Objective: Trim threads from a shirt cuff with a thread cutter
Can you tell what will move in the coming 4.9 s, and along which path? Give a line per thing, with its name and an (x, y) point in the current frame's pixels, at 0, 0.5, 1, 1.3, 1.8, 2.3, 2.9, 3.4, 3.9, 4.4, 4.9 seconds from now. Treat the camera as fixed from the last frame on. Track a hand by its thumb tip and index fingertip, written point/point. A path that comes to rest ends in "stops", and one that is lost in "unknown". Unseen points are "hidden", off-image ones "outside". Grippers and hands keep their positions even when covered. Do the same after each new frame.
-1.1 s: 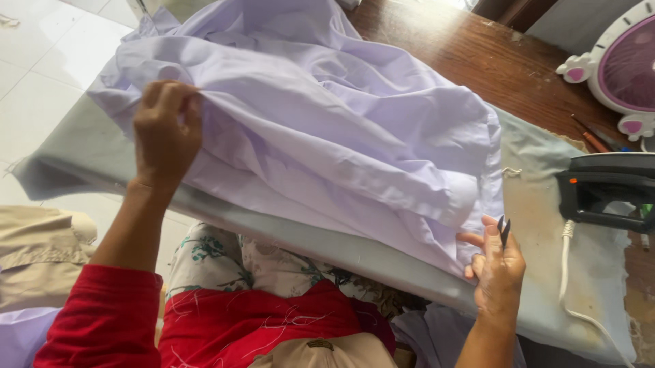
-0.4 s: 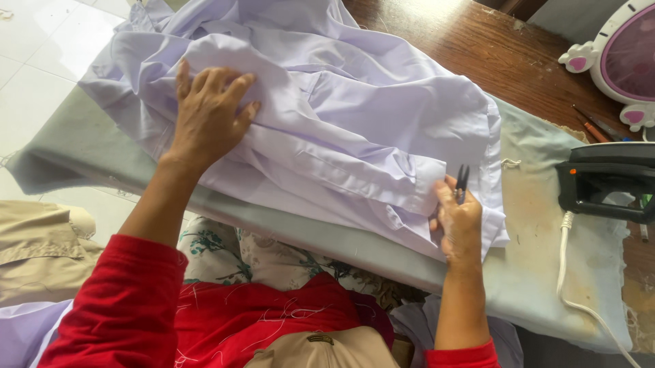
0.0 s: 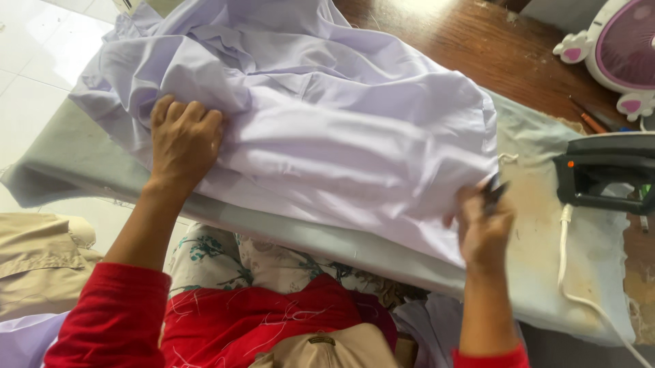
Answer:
lavender long-sleeved shirt: (297, 114) (288, 112) (278, 110) (282, 110) (284, 109) (287, 107) (282, 111) (286, 104) (288, 110) (285, 113) (292, 107)
black thread cutter: (492, 194) (417, 203) (487, 159) (535, 175) (576, 210) (493, 261) (563, 198) (530, 113) (460, 283) (513, 214) (570, 217)
left hand: (222, 119)/(212, 126) (326, 152)/(324, 127) (322, 170)/(323, 140) (322, 170)/(323, 140) (330, 179)/(326, 147) (357, 219)/(365, 222) (347, 212)/(356, 174) (261, 95)/(267, 82) (232, 108)/(245, 72) (389, 244)/(401, 230) (332, 125)/(327, 93)
right hand: (461, 183)/(453, 200) (408, 208)/(408, 185) (474, 167)/(474, 163) (511, 180)/(513, 181) (546, 203)/(544, 208) (469, 261)/(472, 265) (540, 184)/(542, 188) (509, 118)/(510, 121) (445, 280)/(426, 278) (500, 207)/(501, 210) (546, 212)/(559, 197)

